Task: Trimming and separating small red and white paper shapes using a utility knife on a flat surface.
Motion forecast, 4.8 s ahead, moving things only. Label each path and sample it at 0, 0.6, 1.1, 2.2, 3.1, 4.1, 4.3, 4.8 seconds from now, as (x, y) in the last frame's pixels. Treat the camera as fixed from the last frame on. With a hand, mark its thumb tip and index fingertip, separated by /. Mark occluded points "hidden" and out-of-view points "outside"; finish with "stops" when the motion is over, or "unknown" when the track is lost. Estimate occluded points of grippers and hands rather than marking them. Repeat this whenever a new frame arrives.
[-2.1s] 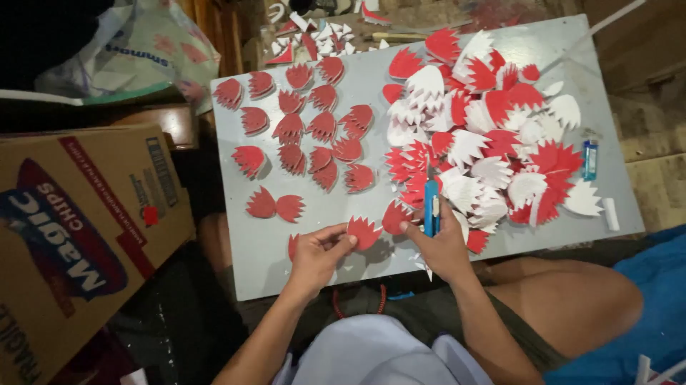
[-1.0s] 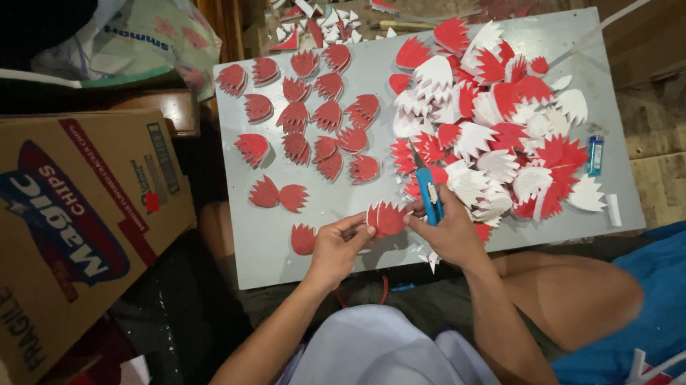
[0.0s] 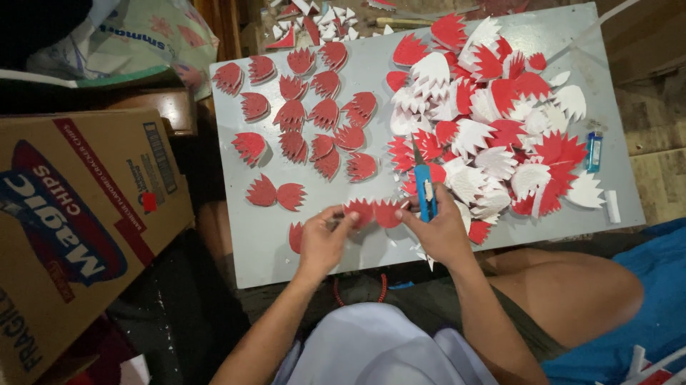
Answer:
blue-handled cutting tool: (424, 189) (414, 190) (416, 192) (405, 206) (399, 227) (419, 233) (418, 234) (420, 239)
red jagged petal cutout: (388, 213) (388, 216) (379, 218) (392, 211) (335, 206) (392, 210) (392, 211) (395, 218)
left hand: (357, 218)/(354, 211) (349, 214)/(336, 193) (370, 224)/(372, 208) (341, 210)/(338, 191) (337, 207)/(331, 197) (394, 216)/(391, 206) (393, 216)/(391, 207) (398, 223)/(396, 213)
right hand: (396, 215)/(415, 204) (398, 210)/(407, 201) (398, 213)/(411, 202) (389, 228)/(410, 203) (376, 239)/(384, 236) (424, 257)/(423, 224) stops

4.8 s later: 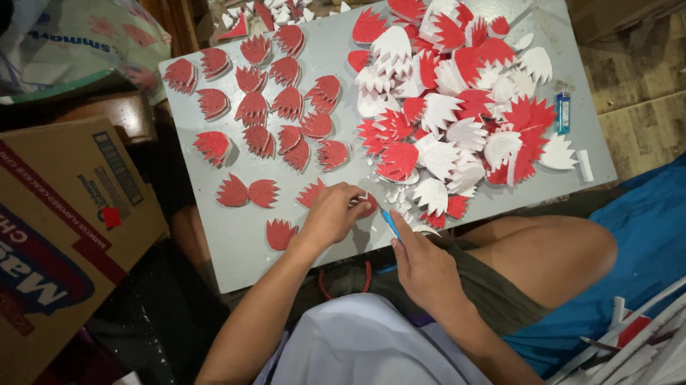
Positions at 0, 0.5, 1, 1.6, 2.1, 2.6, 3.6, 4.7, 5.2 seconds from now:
blue-handled cutting tool: (389, 221) (389, 211) (390, 213) (390, 215) (387, 210) (386, 210) (382, 205) stops
red jagged petal cutout: (364, 203) (363, 190) stops
left hand: (367, 208)/(364, 198) (364, 194)/(364, 185) (363, 192)/(362, 183) (364, 191)/(363, 185) (366, 192)/(364, 187) (366, 194)/(365, 187) (366, 193)/(363, 188) (366, 197)/(361, 190) (361, 196)/(356, 191)
right hand: (396, 241)/(391, 210) (395, 230)/(392, 199) (397, 232)/(393, 201) (394, 233)/(392, 201) (393, 229)/(390, 200) (393, 230)/(391, 198) (389, 225)/(387, 196) (385, 226)/(384, 198) (384, 227)/(382, 201)

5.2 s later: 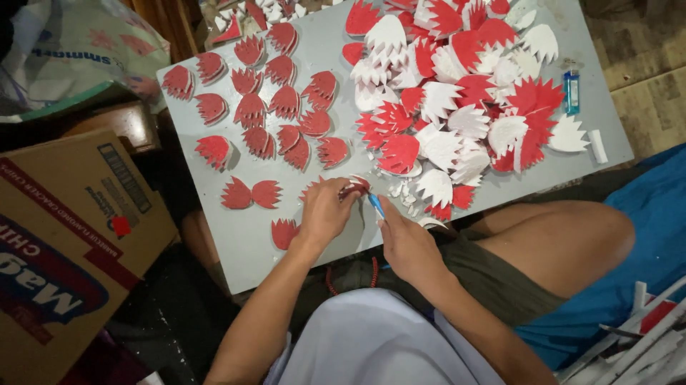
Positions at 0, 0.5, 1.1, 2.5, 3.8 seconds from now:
blue-handled cutting tool: (376, 204) (379, 207) (384, 206) (379, 197) (408, 218)
red jagged petal cutout: (357, 187) (356, 187) (358, 181) (357, 177) (340, 179)
left hand: (359, 193)/(354, 188) (359, 196)/(351, 190) (366, 188)/(359, 182) (362, 183)/(356, 176) (348, 183)/(339, 170)
right hand: (384, 223)/(381, 197) (386, 226)/(384, 198) (388, 222)/(390, 197) (383, 214)/(385, 188) (403, 234)/(410, 209)

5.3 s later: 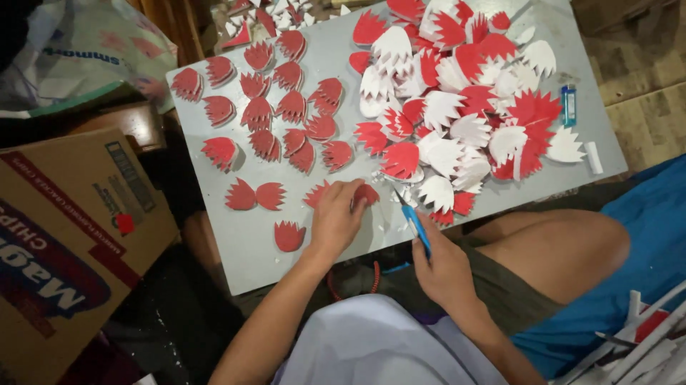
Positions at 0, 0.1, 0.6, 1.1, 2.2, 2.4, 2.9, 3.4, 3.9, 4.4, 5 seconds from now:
blue-handled cutting tool: (414, 225) (409, 225) (396, 218) (394, 216) (402, 197) (390, 194) (399, 198) (390, 224) (386, 224) stops
red jagged petal cutout: (366, 195) (364, 193) (365, 195) (363, 196) (369, 205) (363, 210) (359, 205) (352, 198) stops
left hand: (366, 201)/(363, 183) (365, 199)/(360, 180) (363, 200)/(370, 192) (363, 201)/(371, 194) (365, 210)/(361, 182) (359, 211)/(356, 185) (365, 210)/(358, 199) (358, 204)/(355, 193) (359, 202)/(358, 196) stops
right hand: (416, 241)/(416, 212) (414, 242)/(413, 210) (407, 236)/(399, 207) (407, 235)/(398, 208) (383, 213)/(393, 199) (375, 213)/(385, 198) (387, 209)/(397, 199) (398, 238)/(391, 210) stops

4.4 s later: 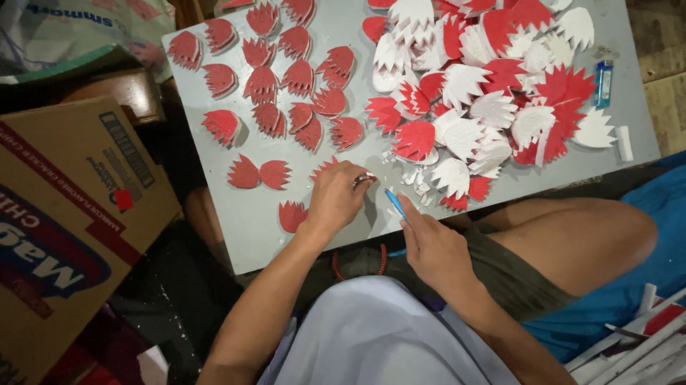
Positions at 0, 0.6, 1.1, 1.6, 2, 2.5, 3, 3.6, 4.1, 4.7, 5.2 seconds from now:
blue-handled cutting tool: (394, 203) (396, 205) (395, 207) (399, 207) (404, 199) (405, 208) (383, 173) (417, 210) (398, 208) (395, 204) (441, 229)
red jagged petal cutout: (363, 179) (364, 178) (363, 180) (365, 173) (366, 169) (372, 162) (343, 161) (370, 188) stops
left hand: (368, 184)/(369, 179) (368, 184)/(368, 178) (372, 182)/(369, 176) (376, 175)/(372, 167) (375, 175)/(367, 162) (379, 165)/(367, 155) (351, 160)/(335, 149) (379, 193)/(370, 175) stops
right hand: (406, 223)/(399, 194) (405, 225)/(400, 197) (397, 221)/(395, 196) (403, 220)/(399, 194) (408, 214)/(406, 186) (408, 228)/(407, 199) (381, 190)/(386, 176) (415, 222)/(420, 195) (404, 229)/(401, 200) (403, 225)/(398, 198) (427, 246)/(437, 224)

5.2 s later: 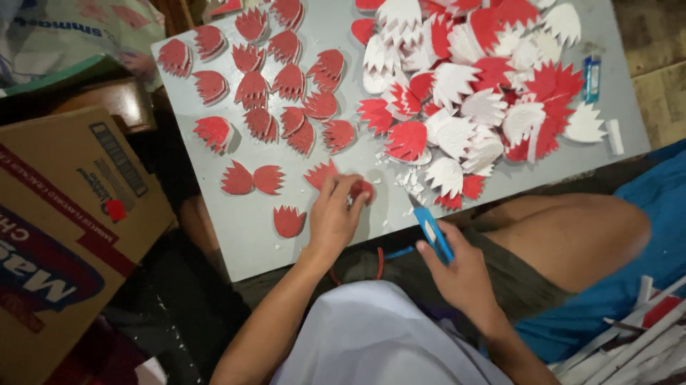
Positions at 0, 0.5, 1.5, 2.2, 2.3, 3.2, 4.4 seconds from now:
blue-handled cutting tool: (432, 231) (382, 168) (383, 165) (375, 170) (379, 165) (395, 130) (392, 139)
red jagged petal cutout: (320, 175) (314, 178) (351, 183) (348, 183) (349, 174) (349, 137) (343, 148)
red jagged petal cutout: (362, 191) (363, 197) (360, 182) (358, 183) (358, 175) (363, 135) (357, 145)
left hand: (368, 196)/(361, 180) (312, 185)/(301, 166) (342, 187)/(344, 167) (354, 181)/(352, 163) (351, 175)/(346, 158) (357, 137)/(349, 121) (349, 149)/(346, 127)
right hand: (418, 249)/(428, 226) (373, 191)/(379, 173) (371, 186)/(375, 168) (366, 189)/(372, 171) (368, 187)/(373, 168) (369, 155)/(387, 130) (356, 166)/(380, 137)

